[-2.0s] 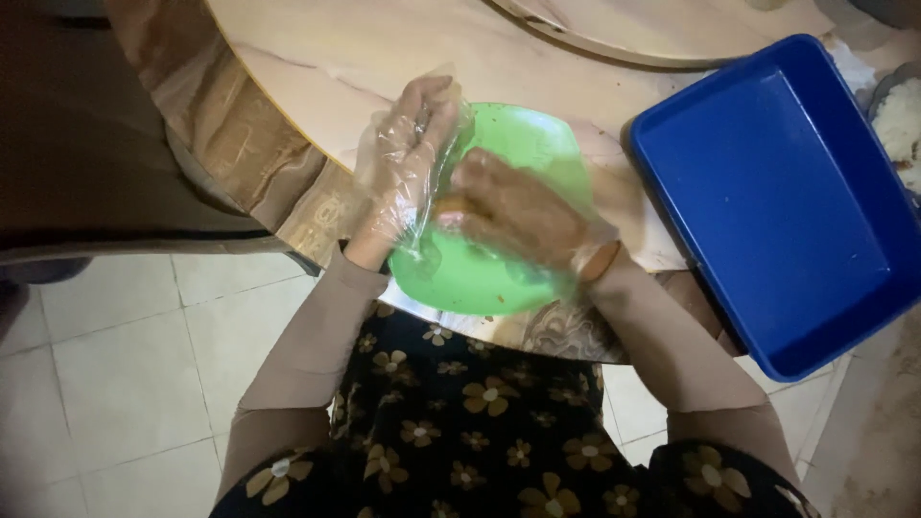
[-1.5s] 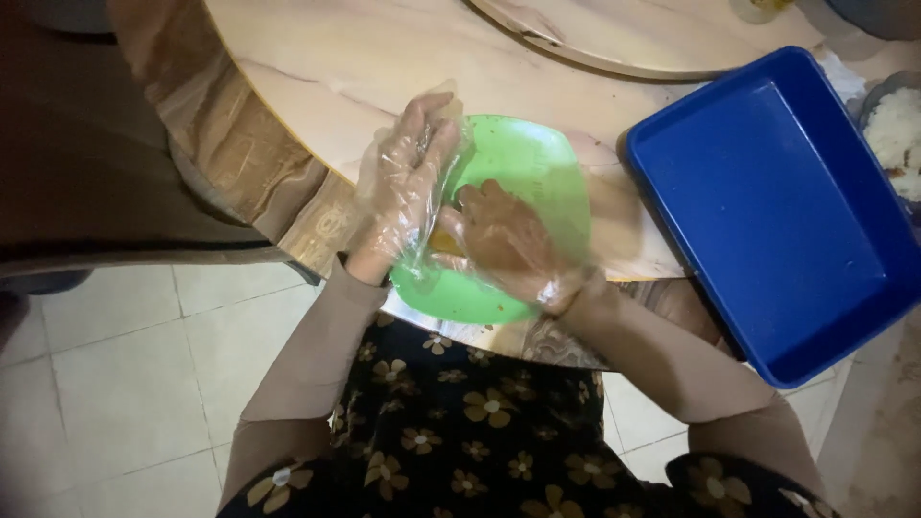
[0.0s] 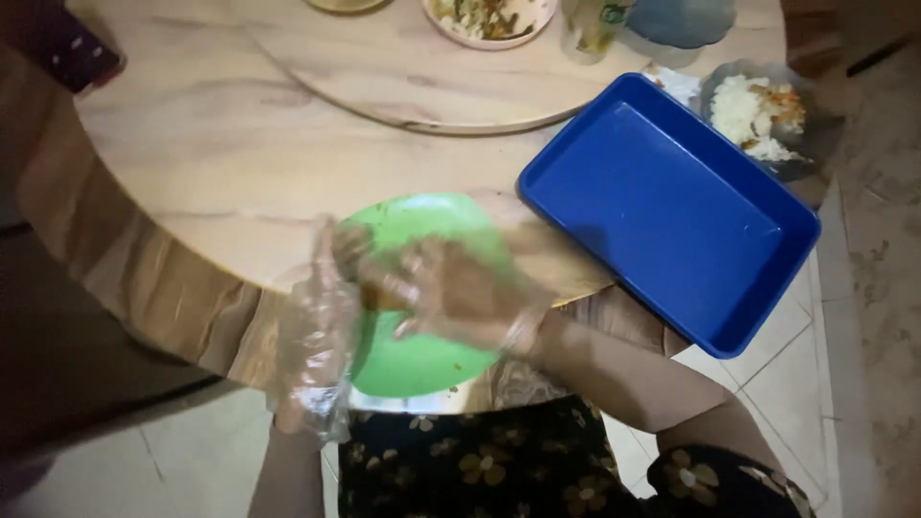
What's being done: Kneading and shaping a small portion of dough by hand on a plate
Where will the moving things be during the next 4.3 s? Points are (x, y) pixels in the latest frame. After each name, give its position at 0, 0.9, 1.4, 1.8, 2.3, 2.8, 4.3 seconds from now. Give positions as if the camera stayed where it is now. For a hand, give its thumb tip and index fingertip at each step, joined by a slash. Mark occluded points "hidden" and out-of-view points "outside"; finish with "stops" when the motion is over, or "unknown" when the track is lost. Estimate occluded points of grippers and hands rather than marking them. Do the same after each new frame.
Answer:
brown dough: (386, 292) (407, 290) (415, 288) (412, 287) (390, 294) (399, 284) (411, 279)
left hand: (400, 298)/(399, 236) (420, 317)/(370, 220) (407, 286)/(430, 282) (401, 318)/(395, 268) (408, 332)/(362, 250) (416, 335)/(377, 245) (428, 300)/(407, 270)
right hand: (381, 332)/(373, 277) (410, 299)/(397, 277) (518, 302)/(437, 242) (476, 318)/(411, 263) (401, 328)/(366, 263) (384, 303)/(372, 264) (411, 301)/(417, 272)

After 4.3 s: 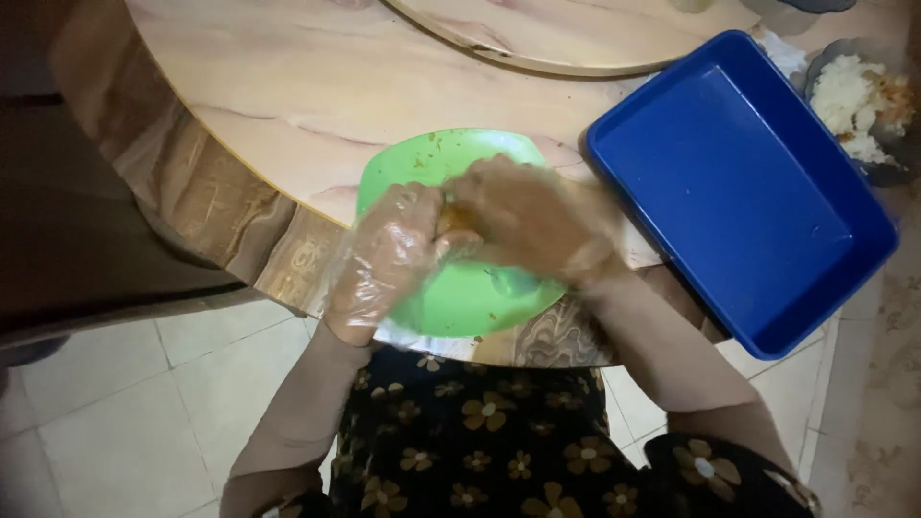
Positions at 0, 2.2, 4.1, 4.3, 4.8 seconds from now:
brown dough: (458, 217) (436, 231) (421, 227) (444, 223) (441, 227)
left hand: (472, 243)/(453, 207) (441, 255)/(432, 190) (418, 255)/(383, 149) (457, 264)/(430, 153) (440, 243)/(443, 183)
right hand: (454, 241)/(465, 211) (457, 264)/(447, 205) (414, 252)/(404, 199) (471, 260)/(479, 210) (454, 259)/(414, 231)

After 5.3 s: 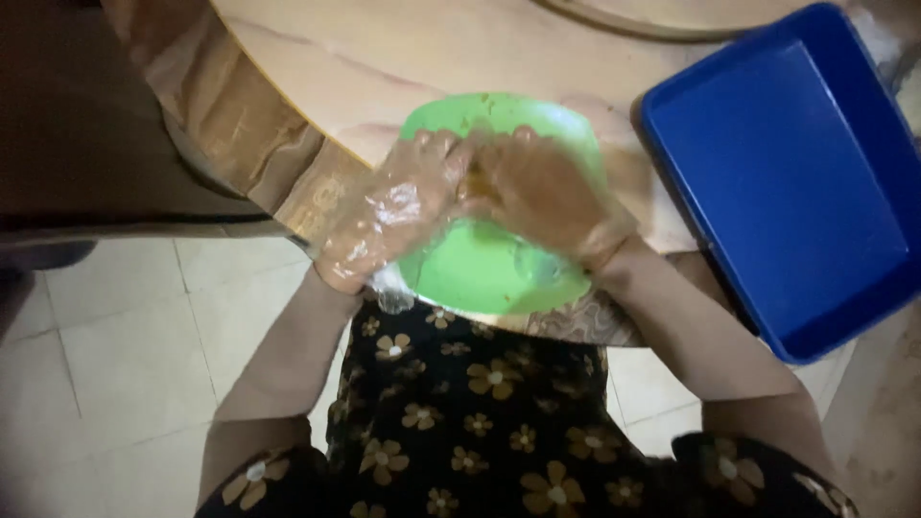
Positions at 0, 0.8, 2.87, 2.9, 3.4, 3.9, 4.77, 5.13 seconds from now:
brown dough: (478, 184) (491, 187) (497, 177) (499, 176) (507, 184) (505, 142) (494, 158) (496, 154)
green plastic plate: (498, 203) (498, 203) (498, 203) (498, 203) (497, 219) (501, 182) (476, 194) (480, 188)
left hand: (466, 214)/(476, 152) (438, 160)/(471, 122) (486, 151)/(487, 172) (488, 165)/(491, 172) (510, 213)/(499, 175) (478, 165)/(464, 118) (508, 217)/(486, 138) (511, 195)/(518, 150)
right hand: (467, 202)/(477, 170) (466, 252)/(488, 134) (465, 210)/(496, 171) (465, 212)/(494, 170) (518, 215)/(538, 177) (536, 160)/(542, 176) (509, 187)/(511, 139) (502, 184)/(497, 110)

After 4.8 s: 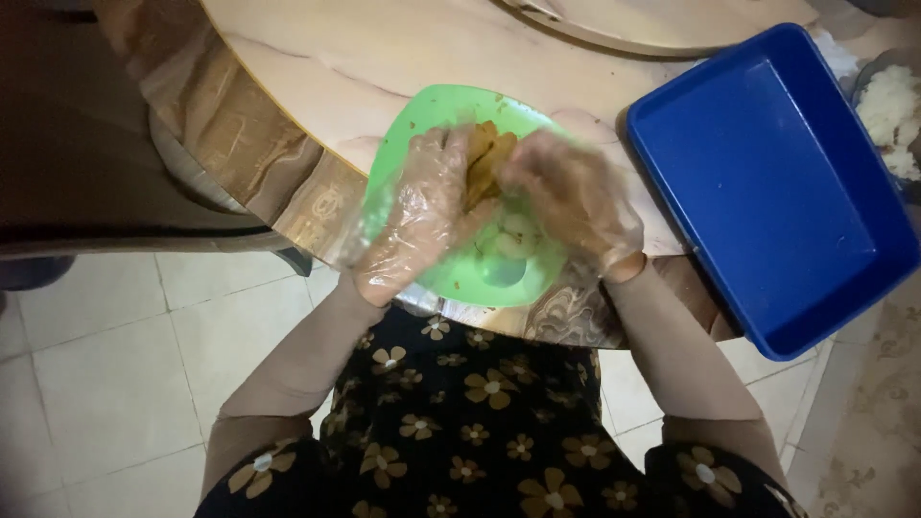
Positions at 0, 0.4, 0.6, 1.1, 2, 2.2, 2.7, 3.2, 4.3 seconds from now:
brown dough: (486, 161) (489, 157) (491, 168) (482, 160) (486, 170) (483, 167) (477, 172) (501, 158) (508, 196)
green plastic plate: (469, 196) (474, 189) (476, 192) (475, 186) (493, 198) stops
left hand: (500, 218)/(478, 142) (504, 196)/(510, 152) (476, 163)/(491, 128) (500, 215)/(486, 131) (487, 196)/(508, 124) (486, 188)/(498, 116) (481, 196)/(506, 158) (480, 165)/(494, 137) (476, 214)/(507, 124)
right hand: (501, 189)/(502, 142) (495, 185)/(489, 115) (497, 177)/(487, 154) (468, 190)/(455, 125) (465, 185)/(485, 137) (460, 186)/(474, 137) (467, 209)/(482, 130) (484, 161)/(490, 144) (492, 234)/(504, 173)

